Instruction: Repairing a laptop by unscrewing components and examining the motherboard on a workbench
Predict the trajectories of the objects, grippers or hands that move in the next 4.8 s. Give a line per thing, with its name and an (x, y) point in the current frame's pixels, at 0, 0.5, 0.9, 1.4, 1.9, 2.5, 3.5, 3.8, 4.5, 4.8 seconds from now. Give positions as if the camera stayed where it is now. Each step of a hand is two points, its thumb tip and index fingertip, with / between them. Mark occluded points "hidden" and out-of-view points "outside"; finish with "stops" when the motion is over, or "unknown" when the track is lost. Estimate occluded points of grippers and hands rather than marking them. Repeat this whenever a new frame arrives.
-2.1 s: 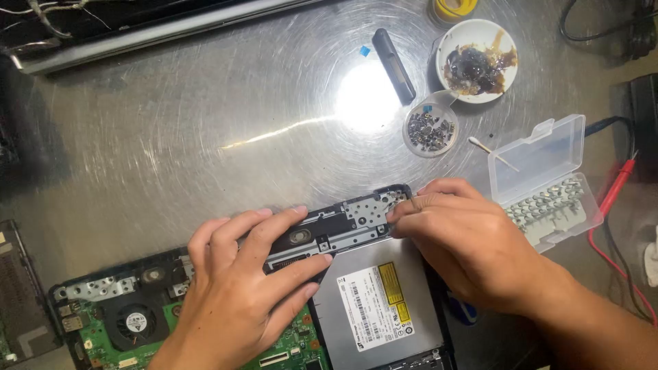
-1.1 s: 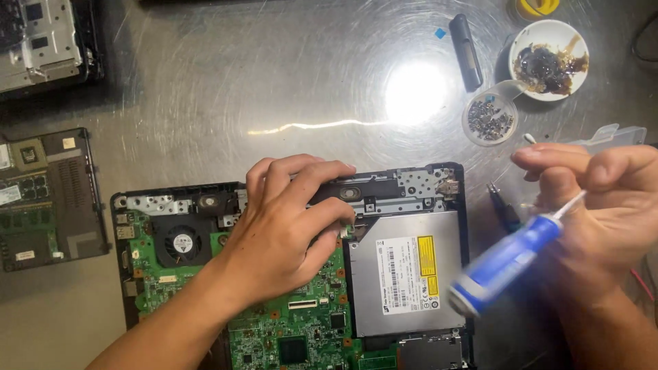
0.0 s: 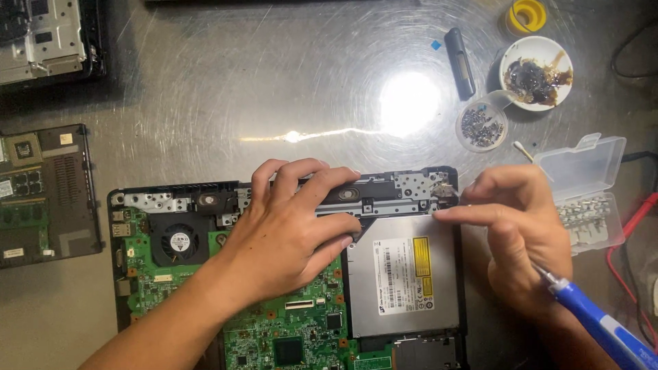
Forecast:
blue and grey screwdriver: (581, 306) (584, 252) (579, 249) (583, 240) (630, 215) (604, 243) outside outside outside outside
left hand: (347, 242)/(350, 234) (351, 245)/(351, 230) (352, 242)/(350, 230) (351, 242)/(351, 228) (351, 242)/(353, 231) (352, 243)/(356, 230) (353, 236)/(364, 215) (352, 226)/(367, 185) (421, 136)/(434, 121) (452, 126)/(466, 115)
right hand: (505, 225)/(447, 213) (463, 205)/(479, 200) (453, 204)/(472, 198) (456, 195)/(468, 198) (503, 161)/(507, 163) (480, 183)/(488, 178) (630, 150)/(606, 146) (559, 142)/(517, 152) (599, 90)/(561, 104) (644, 102)/(581, 113)

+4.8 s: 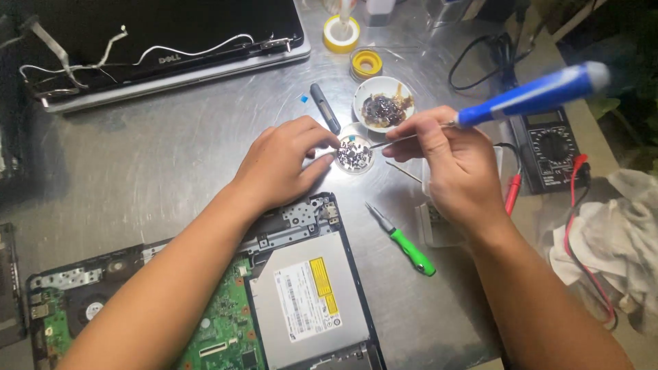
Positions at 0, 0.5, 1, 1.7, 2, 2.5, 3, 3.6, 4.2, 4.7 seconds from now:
blue and grey screwdriver: (499, 107) (460, 130) (454, 138) (455, 126) (446, 139) (434, 156) (434, 156) (437, 151) (450, 146) (448, 149)
small round clear container of screws: (354, 154) (354, 154) (354, 154) (344, 163) (335, 162) stops
left hand: (328, 159)/(335, 149) (330, 166)/(339, 160) (329, 166)/(334, 156) (315, 175)/(326, 180) (307, 159)/(327, 151) (309, 142)/(316, 139) (313, 153)/(314, 151) (320, 153)/(310, 148) (335, 166)/(327, 162) (336, 171)/(330, 164)
right hand: (421, 116)/(395, 131) (395, 134)/(379, 144) (385, 146)/(373, 142) (386, 145)/(375, 147) (379, 149)/(364, 149) (372, 153)/(358, 151) (374, 152)/(360, 152) (375, 150)/(362, 148) (375, 154)/(364, 153) (373, 157)/(361, 155)

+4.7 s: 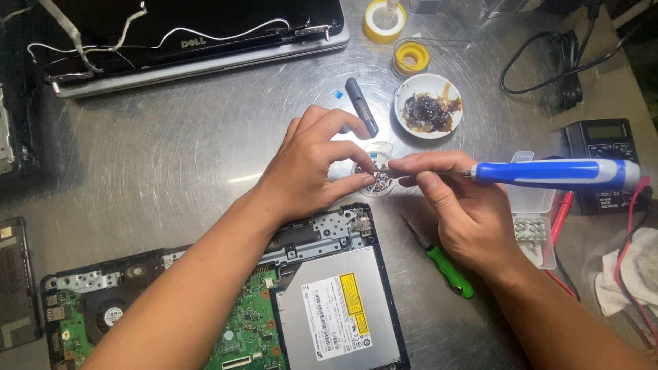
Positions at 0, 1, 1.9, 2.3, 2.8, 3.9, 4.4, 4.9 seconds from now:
blue and grey screwdriver: (514, 173) (508, 170) (509, 172) (507, 177) (521, 177) (518, 179) (518, 178) (527, 178)
right hand: (422, 173)/(407, 169) (422, 171)/(402, 166) (420, 173)/(402, 168) (419, 176)/(401, 167) (428, 173)/(412, 167) (425, 174)/(408, 167) (423, 176)/(405, 167) (430, 180)/(422, 167)

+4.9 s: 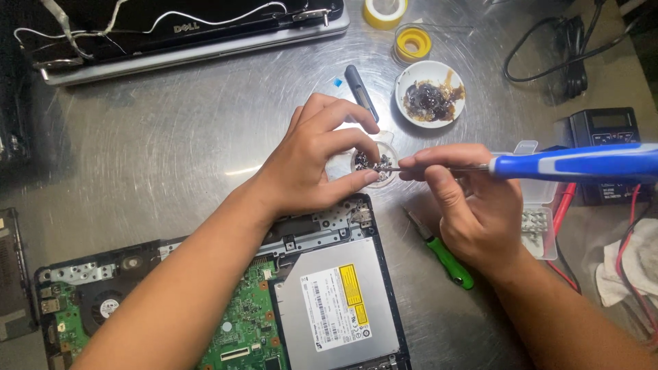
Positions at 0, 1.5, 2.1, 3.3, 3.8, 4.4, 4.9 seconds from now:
blue and grey screwdriver: (533, 166) (529, 155) (527, 161) (477, 185) (448, 179) (414, 164) (415, 159)
left hand: (379, 175)/(372, 164) (370, 195)/(380, 181) (378, 190)/(373, 181) (343, 194)/(375, 170) (363, 166)/(383, 156) (381, 206)/(391, 177) (381, 187)/(405, 182)
right hand: (432, 169)/(424, 156) (433, 166)/(421, 166) (429, 172)/(419, 168) (394, 202)/(386, 194) (380, 198)/(377, 196) (371, 189)/(386, 202) (374, 199)/(373, 194)

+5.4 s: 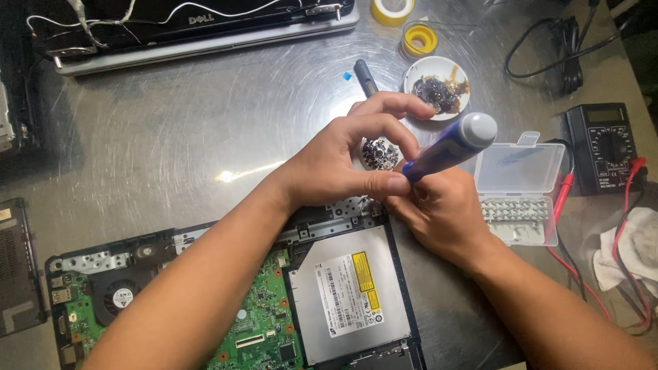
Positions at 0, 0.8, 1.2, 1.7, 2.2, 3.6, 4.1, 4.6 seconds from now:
blue and grey screwdriver: (437, 155) (433, 152) (428, 146) (420, 146) (438, 145) (491, 160) (495, 152) (495, 160)
left hand: (406, 187)/(412, 163) (407, 179)/(404, 159) (400, 178)/(407, 155) (403, 175)/(407, 162) (394, 150)/(407, 140) (368, 142)/(379, 128) stops
right hand: (387, 188)/(395, 191) (393, 183)/(405, 189) (393, 183)/(392, 179) (382, 183)/(394, 180) (391, 184)/(395, 181) (422, 154)/(406, 145) (427, 153)/(411, 144) (425, 156)/(413, 145)

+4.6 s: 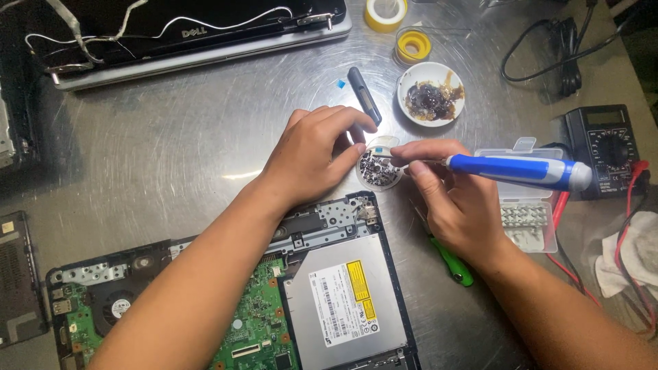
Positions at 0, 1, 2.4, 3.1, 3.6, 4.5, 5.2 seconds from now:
blue and grey screwdriver: (485, 168) (472, 178) (508, 166) (478, 166) (498, 162) (518, 168) (520, 163)
left hand: (362, 149)/(371, 135) (354, 148)/(366, 133) (371, 163)/(379, 145) (364, 160)/(372, 142) (362, 169)/(382, 137) (376, 159)/(385, 138) (377, 168)/(387, 138)
right hand: (416, 163)/(403, 153) (406, 165)/(393, 159) (426, 160)/(415, 151) (410, 167)/(394, 161) (419, 161)/(405, 152) (434, 159)/(422, 151) (432, 159)/(425, 151)

